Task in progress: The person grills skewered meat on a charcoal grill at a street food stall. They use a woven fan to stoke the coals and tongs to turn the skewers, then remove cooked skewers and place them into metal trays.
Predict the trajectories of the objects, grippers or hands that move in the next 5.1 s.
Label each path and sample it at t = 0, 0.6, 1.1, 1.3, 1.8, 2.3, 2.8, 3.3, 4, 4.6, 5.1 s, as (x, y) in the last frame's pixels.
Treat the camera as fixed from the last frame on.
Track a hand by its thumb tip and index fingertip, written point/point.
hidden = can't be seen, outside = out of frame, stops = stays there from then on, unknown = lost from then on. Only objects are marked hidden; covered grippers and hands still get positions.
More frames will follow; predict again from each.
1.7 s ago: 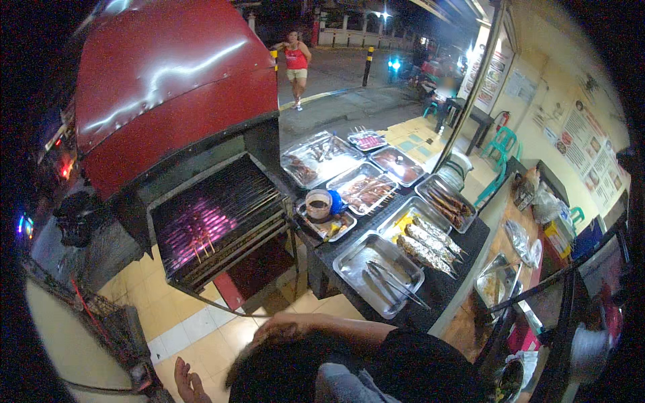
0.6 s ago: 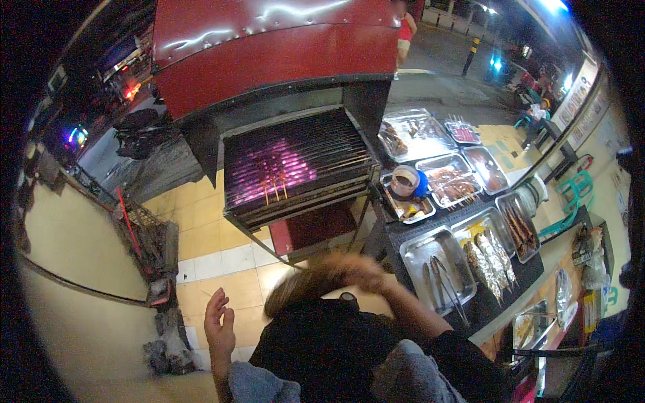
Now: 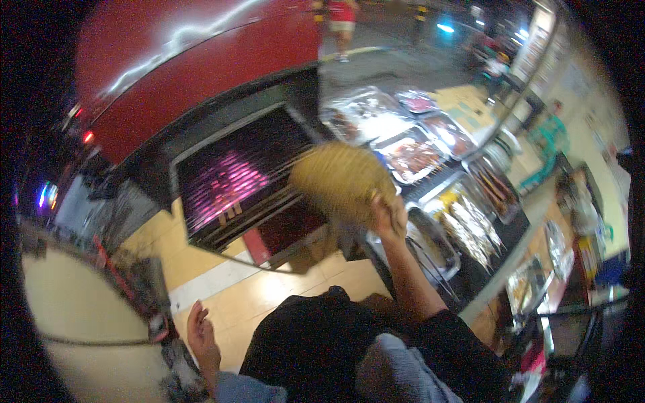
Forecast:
woven hand fan: (343, 183) (423, 155) (288, 270) (263, 270) (207, 296) (209, 283) (243, 268) (315, 237) (350, 236) (285, 271) (254, 298)
bunch of grilled meat skewers: (222, 187) (222, 187) (222, 187) (222, 187) (217, 188) (227, 184) (280, 174) (470, 207) (526, 281) hidden hidden
blue jar lid: (379, 165) (379, 165) (379, 165) (379, 165) (379, 165) (379, 165) (379, 165) (379, 165) (379, 165) (374, 157) (355, 159)
left hand: (207, 322)/(197, 306) (185, 273)/(192, 257) (309, 286)/(298, 242) (270, 287)/(260, 262) (198, 315)/(197, 311) (199, 302)/(197, 293) (225, 286)/(224, 275) (284, 244)/(283, 236) (323, 241)/(321, 233) (272, 301)/(264, 293) (247, 326)/(248, 326)
right hand: (381, 198)/(375, 196) (424, 194)/(424, 190) (307, 278)/(300, 269) (272, 280)/(270, 271) (225, 223)/(247, 216) (247, 214)/(252, 212) (298, 221)/(295, 227) (461, 243)/(456, 250) (504, 277)/(502, 289) (376, 162)/(383, 164) (358, 169)/(363, 163)

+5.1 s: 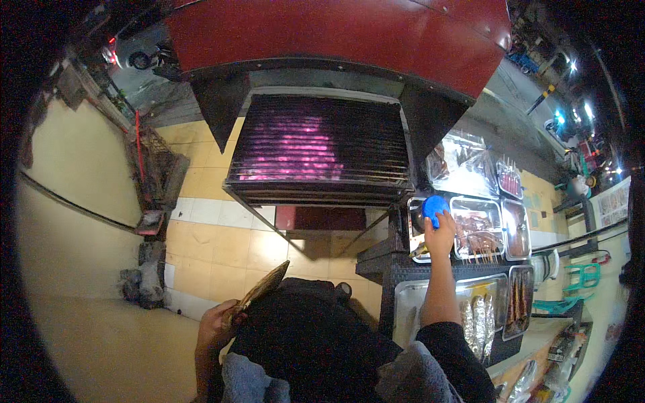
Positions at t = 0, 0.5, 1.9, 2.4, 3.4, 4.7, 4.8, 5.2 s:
woven hand fan: (262, 286) (243, 284) (268, 256) (264, 269) (235, 272) (238, 273) stops
slim metal grill scraper: hidden (402, 210) (331, 175) (350, 171) (338, 156) hidden hidden hidden
left hand: (240, 311)/(240, 307) (226, 301)/(224, 295) (246, 284)/(240, 269) (247, 293)/(240, 280) (225, 310)/(215, 299) (226, 312)/(218, 302) stops
right hand: (430, 218)/(438, 215) (398, 218)/(412, 219) (361, 189)/(363, 189) (361, 182)/(361, 178) (345, 167)/(340, 149) (319, 166)/(318, 163) (336, 164)/(331, 158) (363, 127)/(363, 124)

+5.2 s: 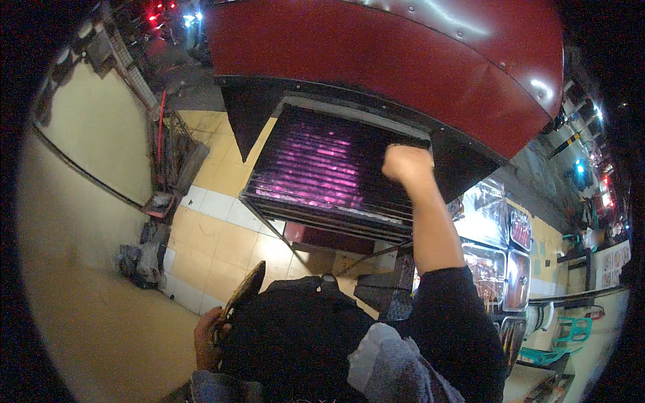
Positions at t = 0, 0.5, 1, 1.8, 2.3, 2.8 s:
woven hand fan: (245, 289) (249, 289) (266, 282) (284, 284) (295, 285) (284, 281)
slim metal grill scraper: hidden (371, 185) (361, 192) (393, 279) (405, 274) (411, 241)
left hand: (227, 324)/(220, 313) (234, 325)/(226, 312) (236, 307)/(238, 298) (251, 299)/(254, 286) (262, 298)/(266, 286) (258, 301)/(260, 290)
right hand: (393, 167)/(392, 162) (378, 193)/(375, 182) (372, 203)/(369, 191) (381, 306)/(388, 309) (396, 289)/(400, 293) (400, 248)/(404, 257)

